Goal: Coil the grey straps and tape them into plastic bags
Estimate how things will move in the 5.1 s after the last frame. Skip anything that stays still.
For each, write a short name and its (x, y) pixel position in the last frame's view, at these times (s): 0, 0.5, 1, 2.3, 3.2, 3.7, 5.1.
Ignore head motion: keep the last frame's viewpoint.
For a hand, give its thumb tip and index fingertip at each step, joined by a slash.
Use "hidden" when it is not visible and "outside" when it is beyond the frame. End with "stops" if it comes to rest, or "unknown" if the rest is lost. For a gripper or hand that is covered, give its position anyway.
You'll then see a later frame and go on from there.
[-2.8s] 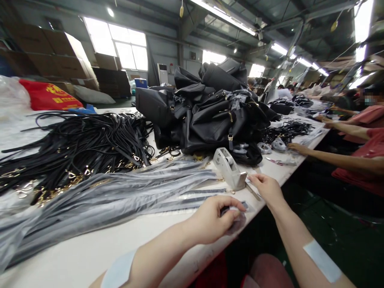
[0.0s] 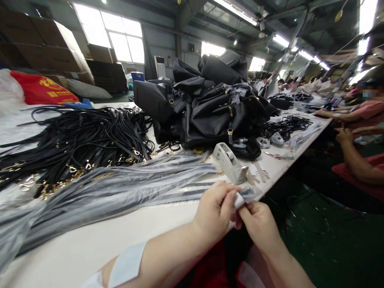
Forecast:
coiled grey strap in plastic sleeve: (241, 201) (230, 198) (238, 219) (255, 140) stops
grey sleeved strap with gold clasp: hidden hidden hidden hidden (181, 191) (238, 198) (248, 201)
left hand: (232, 191)/(241, 191) (233, 183)/(232, 188) (233, 190)/(237, 194) (220, 194)/(220, 194) (188, 184)/(190, 180) (231, 193)/(237, 201) (242, 202)/(244, 210)
right hand: (231, 203)/(233, 218) (237, 214)/(238, 192) (236, 223)/(231, 217) (253, 179)/(255, 185) (239, 224)/(237, 224) (225, 238)/(216, 212) (250, 210)/(242, 223)

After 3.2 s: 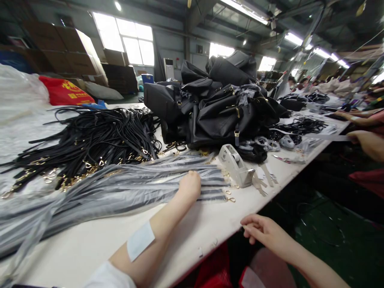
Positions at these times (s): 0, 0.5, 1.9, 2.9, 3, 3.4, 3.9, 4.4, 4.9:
grey sleeved strap with gold clasp: (186, 190) (243, 200) (253, 204) (257, 213) (261, 212) (264, 208) (262, 206) (265, 212) (261, 220)
left hand: (193, 184)/(195, 180) (236, 195)/(242, 204) (246, 205)/(248, 213) (251, 206)/(247, 224) (257, 214)/(249, 232) (255, 209)/(239, 218) (251, 201)/(235, 212) (255, 208)/(241, 221) (259, 229)/(267, 261)
right hand: (243, 228)/(241, 227) (228, 240)/(220, 213) (255, 214)/(246, 226) (270, 210)/(259, 200) (274, 209)/(262, 200) (277, 209)/(268, 203) (278, 209)/(269, 204) (278, 215)/(267, 210) (270, 212)/(259, 205)

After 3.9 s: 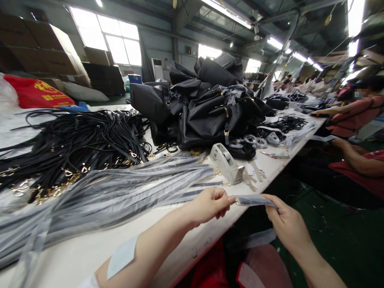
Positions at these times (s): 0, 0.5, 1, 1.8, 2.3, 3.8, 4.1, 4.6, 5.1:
grey sleeved strap with gold clasp: (252, 201) (255, 206) (251, 215) (241, 216) (216, 193) (206, 177) (209, 176) (215, 178) (230, 196)
left hand: (241, 197)/(226, 209) (244, 203)/(233, 218) (248, 223)/(257, 253) (246, 214)/(236, 250) (213, 174)/(228, 187) (201, 169)/(212, 168) (204, 176)/(218, 172) (219, 190)/(227, 191) (239, 210)/(227, 211)
right hand: (267, 203)/(259, 199) (267, 208)/(257, 205) (259, 206)/(249, 201) (238, 199)/(233, 204) (216, 240)/(212, 242) (233, 234)/(235, 244) (232, 240)/(238, 249) (247, 231)/(239, 228) (256, 210)/(252, 202)

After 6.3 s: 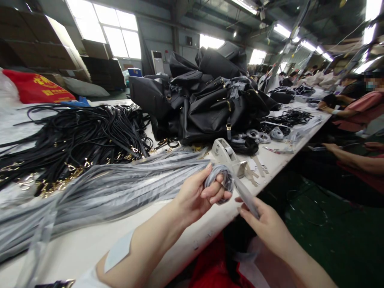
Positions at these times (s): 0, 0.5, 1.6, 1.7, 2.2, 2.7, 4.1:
grey sleeved strap with gold clasp: (220, 182) (229, 185) (213, 176) (223, 183) (231, 196) (231, 206) (238, 205)
left hand: (211, 163)/(222, 181) (236, 200)/(232, 203) (211, 171)/(225, 180) (227, 194)/(231, 196) (249, 232)/(225, 207) (245, 228)/(223, 215) (233, 180)/(246, 208)
right hand: (238, 209)/(235, 205) (278, 276)/outside (216, 257)/(205, 254) (221, 281)/(207, 264) (234, 227)/(232, 230) (249, 235)/(243, 232) (254, 200)/(236, 211)

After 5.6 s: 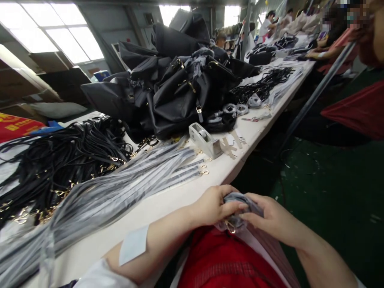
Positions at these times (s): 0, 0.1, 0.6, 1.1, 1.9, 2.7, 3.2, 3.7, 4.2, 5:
grey sleeved strap with gold clasp: (235, 213) (240, 215) (247, 255) (242, 241) (239, 245) (241, 256) (240, 249) (237, 240) (237, 241) (236, 243)
white paper strip: hidden hidden hidden (230, 139) (230, 139) (229, 142) (227, 143) (209, 167) stops
left hand: (246, 206)/(242, 202) (246, 204)/(244, 203) (244, 218)/(246, 227) (233, 227)/(232, 237) (229, 233)/(227, 243) (232, 239)/(231, 250) (230, 233)/(229, 245) (230, 231)/(225, 241) stops
right hand: (239, 214)/(239, 212) (244, 219)/(240, 214) (245, 237)/(245, 242) (240, 181)/(238, 186) (225, 152)/(227, 149) (232, 144)/(236, 139) (234, 148)/(234, 149) (221, 165)/(221, 165) (219, 168)/(218, 169) (220, 168)/(220, 170)

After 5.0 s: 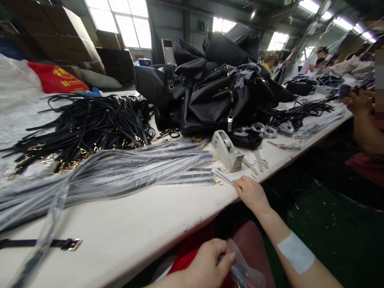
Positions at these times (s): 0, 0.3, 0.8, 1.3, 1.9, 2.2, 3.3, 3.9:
grey sleeved strap with gold clasp: (238, 273) outside outside outside outside outside outside (235, 278)
brown and white paper strip: (250, 166) (242, 168) (248, 285) outside outside outside (239, 264) (241, 266)
left hand: (233, 256)/(226, 266) (236, 262)/(230, 274) (235, 257)/(230, 273) (231, 258)/(226, 273) (229, 256)/(227, 272) (229, 257)/(227, 271) (241, 281)/outside (240, 282)/outside
right hand: (235, 183)/(234, 185) (248, 177)/(244, 175) outside/(243, 274) outside outside outside (237, 244)/(240, 265) (243, 250)/(240, 259)

